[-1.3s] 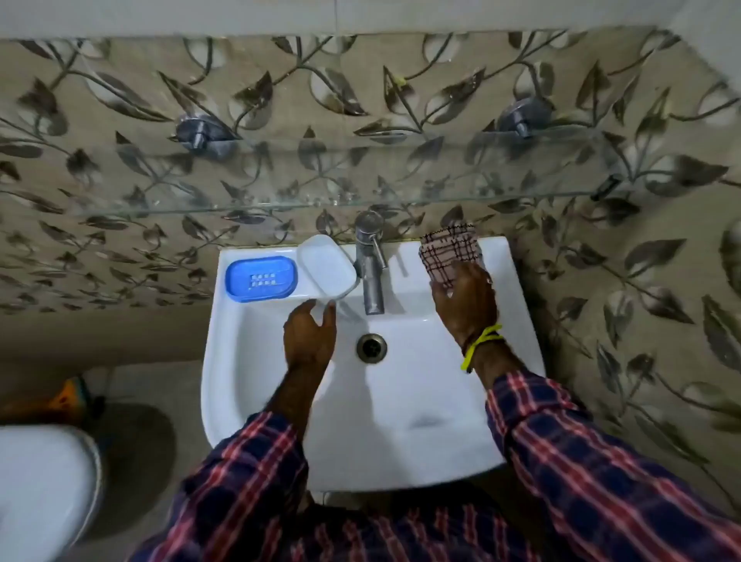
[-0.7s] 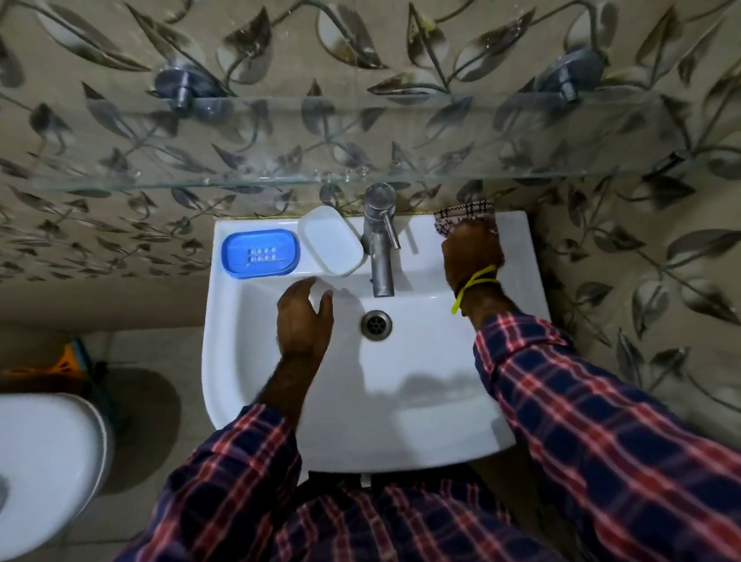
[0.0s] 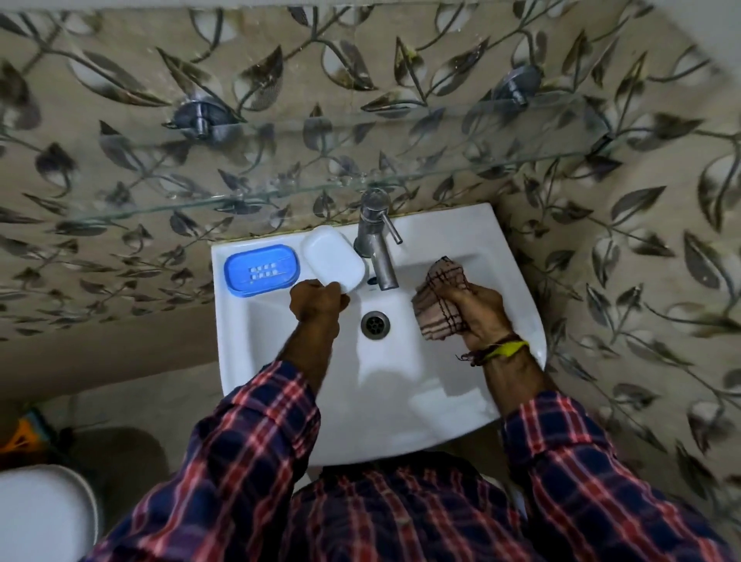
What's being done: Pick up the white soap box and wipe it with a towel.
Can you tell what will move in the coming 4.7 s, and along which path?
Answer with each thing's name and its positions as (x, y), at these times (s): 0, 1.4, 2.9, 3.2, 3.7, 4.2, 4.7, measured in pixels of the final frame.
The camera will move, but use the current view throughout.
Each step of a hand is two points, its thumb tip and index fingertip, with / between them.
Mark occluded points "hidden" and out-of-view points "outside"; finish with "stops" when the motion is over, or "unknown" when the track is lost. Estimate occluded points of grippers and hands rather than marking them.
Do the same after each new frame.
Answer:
white soap box: (335, 258) (351, 351) (344, 356) (341, 359) (367, 352) (353, 366) hidden
pink checkered towel: (440, 300) (409, 337) (395, 351) (394, 357) (415, 323) (405, 371) (417, 329)
left hand: (342, 288)/(332, 289) (330, 325)/(362, 317) (349, 292)/(398, 301) (361, 305)/(400, 314) (369, 295)/(393, 291) (366, 292)/(407, 323) (377, 316)/(408, 298)
right hand: (435, 289)/(435, 293) (389, 329)/(392, 308) (374, 364)/(365, 328) (365, 383)/(363, 339) (373, 337)/(370, 308) (377, 397)/(370, 342) (369, 351)/(365, 322)

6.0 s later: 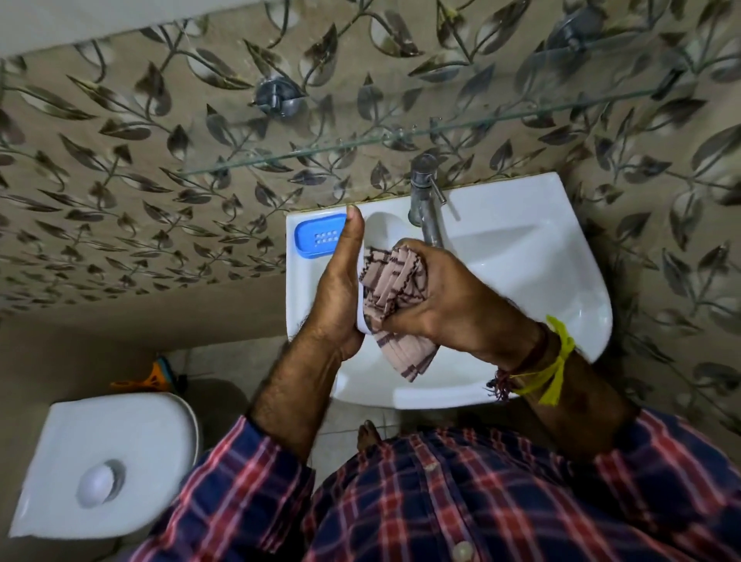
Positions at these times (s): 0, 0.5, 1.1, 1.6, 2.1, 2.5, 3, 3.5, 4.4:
white soap box: (361, 304) (368, 267) (384, 295) (378, 278) (385, 265) (379, 271) (365, 279) (373, 274) (406, 267)
pink checkered towel: (396, 301) (469, 270) (403, 275) (391, 274) (394, 294) (391, 294) (381, 297) (382, 320) (392, 343)
left hand: (364, 211)/(418, 253) (312, 225)/(382, 236) (360, 238)/(411, 239) (348, 237)/(408, 237) (348, 240)/(409, 243) (344, 247)/(401, 246) (338, 243)/(393, 252) (339, 236)/(389, 248) (355, 241)/(392, 242)
right hand: (380, 324)/(381, 282) (449, 262)/(465, 236) (378, 252)/(371, 232) (377, 266)/(362, 249) (385, 293)/(382, 281) (384, 290)/(388, 283) (371, 289)/(358, 278) (378, 322)/(370, 312) (363, 353)/(360, 320)

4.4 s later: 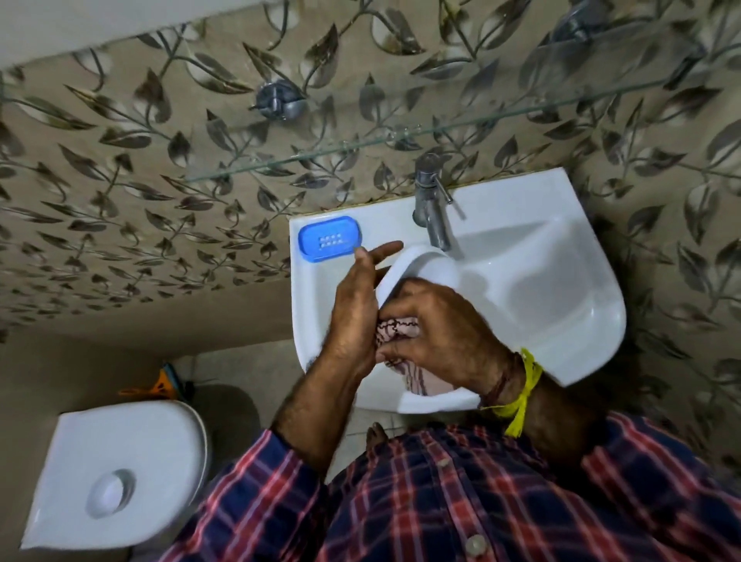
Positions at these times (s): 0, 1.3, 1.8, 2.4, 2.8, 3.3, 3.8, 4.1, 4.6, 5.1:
white soap box: (415, 269) (394, 266) (391, 273) (385, 270) (376, 269) (375, 277) (351, 279) (357, 274) (378, 293) (383, 285)
pink checkered towel: (403, 348) (448, 264) (418, 254) (429, 274) (421, 261) (417, 259) (386, 227) (415, 255) (415, 256) (419, 251)
left hand: (362, 244)/(399, 244) (403, 296)/(386, 272) (403, 272)/(413, 263) (377, 282)/(383, 275) (370, 277)/(362, 277) (371, 271)/(374, 262) (347, 275)/(352, 261) (332, 276)/(338, 260) (368, 285)/(369, 270) (379, 283)/(375, 268)
right hand: (373, 359)/(369, 324) (444, 253)/(439, 214) (431, 259)/(408, 227) (432, 248)/(413, 218) (399, 264)/(398, 214) (410, 255)/(396, 227) (392, 261)/(355, 233) (385, 273)/(382, 221) (399, 281)/(383, 244) (407, 266)/(402, 224)

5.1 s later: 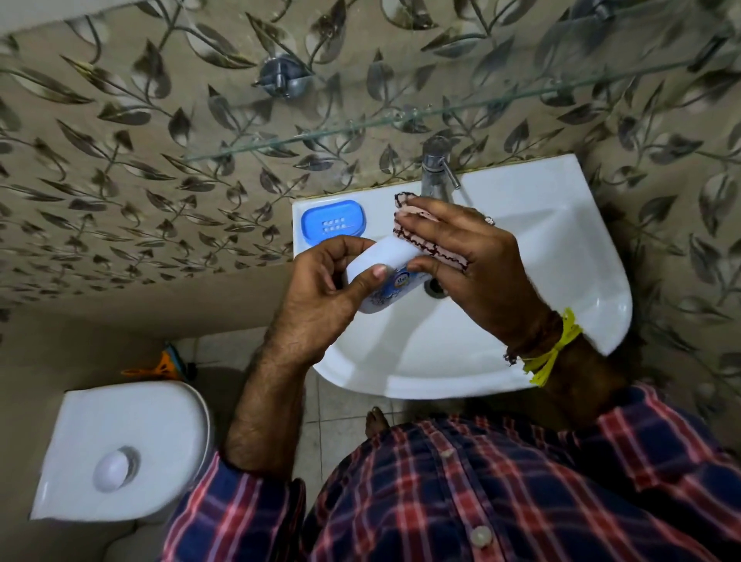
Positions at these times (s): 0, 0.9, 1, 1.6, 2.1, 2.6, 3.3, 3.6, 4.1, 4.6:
white soap box: (388, 271) (384, 299) (381, 287) (378, 269) (385, 257) (372, 258) (366, 244) (378, 254) (382, 267) (369, 260)
pink checkered towel: (426, 238) (431, 276) (429, 267) (433, 264) (441, 249) (445, 270) (453, 278) (418, 247) (425, 255) (420, 289)
left hand: (384, 269)/(380, 254) (389, 291)/(375, 257) (391, 286)/(377, 252) (382, 277)/(361, 248) (395, 275)/(369, 252) (354, 234)/(353, 224) (344, 230)/(349, 223) (366, 239)/(375, 230) (364, 242)/(375, 234) (351, 235)/(364, 228)
right hand: (413, 253)/(409, 209) (407, 261)/(401, 222) (410, 255)/(401, 217) (421, 229)/(407, 202) (422, 236)/(421, 205) (428, 254)/(423, 226) (456, 244)/(470, 221) (408, 250)/(400, 224) (411, 232)/(399, 212) (408, 242)/(401, 225)

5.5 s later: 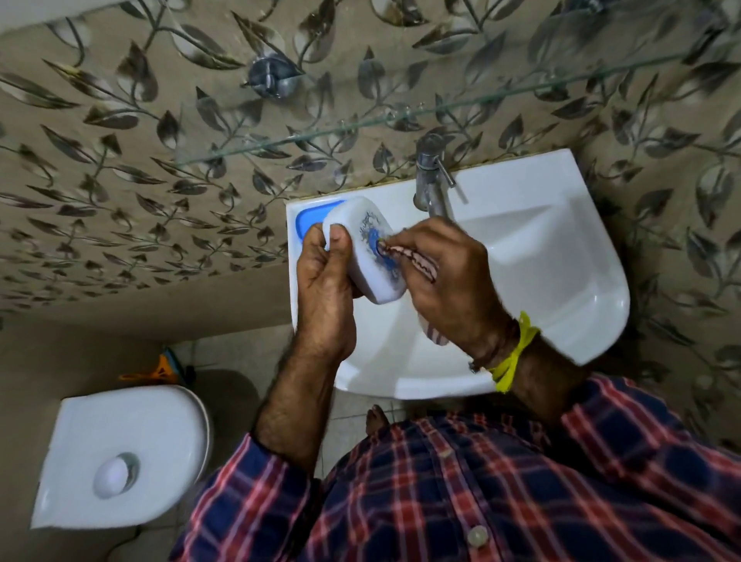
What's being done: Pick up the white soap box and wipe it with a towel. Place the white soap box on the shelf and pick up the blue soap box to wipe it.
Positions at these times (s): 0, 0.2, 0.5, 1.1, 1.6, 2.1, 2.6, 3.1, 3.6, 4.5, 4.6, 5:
white soap box: (366, 250) (356, 232) (353, 228) (351, 238) (367, 248) (365, 251) (360, 239) (388, 13) (407, 51) (406, 64) stops
pink checkered towel: (421, 270) (403, 325) (431, 271) (415, 276) (423, 278) (422, 281) (416, 278) (474, 273) (493, 254) (454, 272) (442, 276) (436, 288)
left hand: (334, 228)/(354, 224) (313, 212)/(334, 210) (313, 209)/(333, 206) (310, 218)/(330, 213) (324, 223)/(344, 223) (339, 223)/(354, 224) (338, 207)/(349, 214) (458, 40)/outside (451, 71)/(451, 35) (323, 232)/(302, 217) (338, 236)/(313, 209) (349, 253)/(319, 210)
right hand: (408, 253)/(393, 238) (387, 298)/(373, 287) (417, 246)/(411, 234) (408, 255)/(398, 241) (420, 237)/(415, 229) (408, 260)/(398, 246) (405, 265)/(394, 250) (479, 230)/(478, 214) (497, 211)/(497, 199) (452, 232)/(453, 219) (442, 236)/(441, 222) (445, 252)/(445, 239)

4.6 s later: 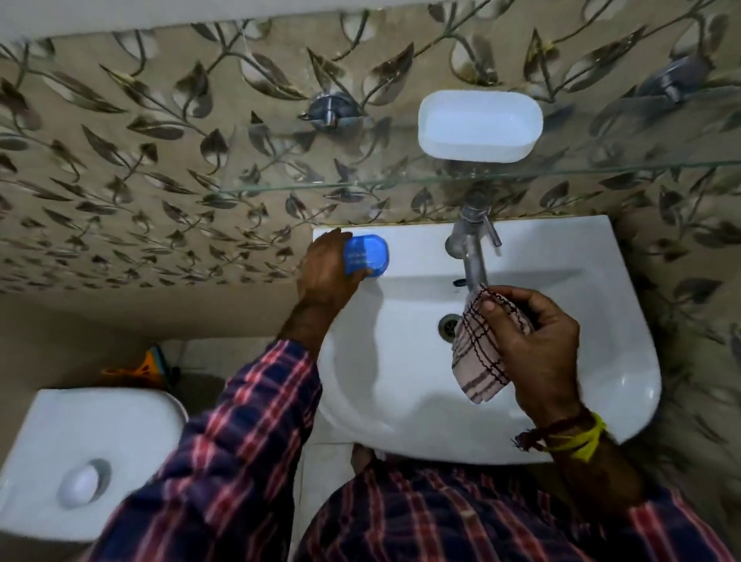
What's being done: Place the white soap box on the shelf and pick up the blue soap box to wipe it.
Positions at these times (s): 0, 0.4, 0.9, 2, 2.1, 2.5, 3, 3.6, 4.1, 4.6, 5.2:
blue soap box: (361, 256) (355, 251) (370, 333) (626, 503) (579, 472) (522, 431) (542, 445) (562, 459) (580, 486) (547, 464) (543, 460)
pink checkered towel: (484, 345) (472, 353) (480, 345) (465, 351) (458, 334) (445, 358) (444, 351) (446, 379) (443, 387) (435, 382) (439, 356)
left hand: (367, 274)/(344, 241) (373, 290)/(346, 240) (375, 317)/(367, 298) (410, 329)/(460, 311) (408, 329)/(455, 312) (396, 319)/(435, 304) (392, 316)/(448, 310) (401, 306)/(458, 313) (404, 300)/(449, 311) (406, 291)/(441, 308) (399, 288)/(434, 291)
right hand: (487, 301)/(491, 289) (486, 316)/(488, 303) (476, 317)/(494, 293) (443, 339)/(436, 322) (443, 325)/(435, 309) (432, 344)/(422, 324) (428, 327)/(425, 307) (424, 348)/(427, 334) (425, 389)/(416, 379) (430, 376)/(417, 365) (457, 358)/(440, 340)

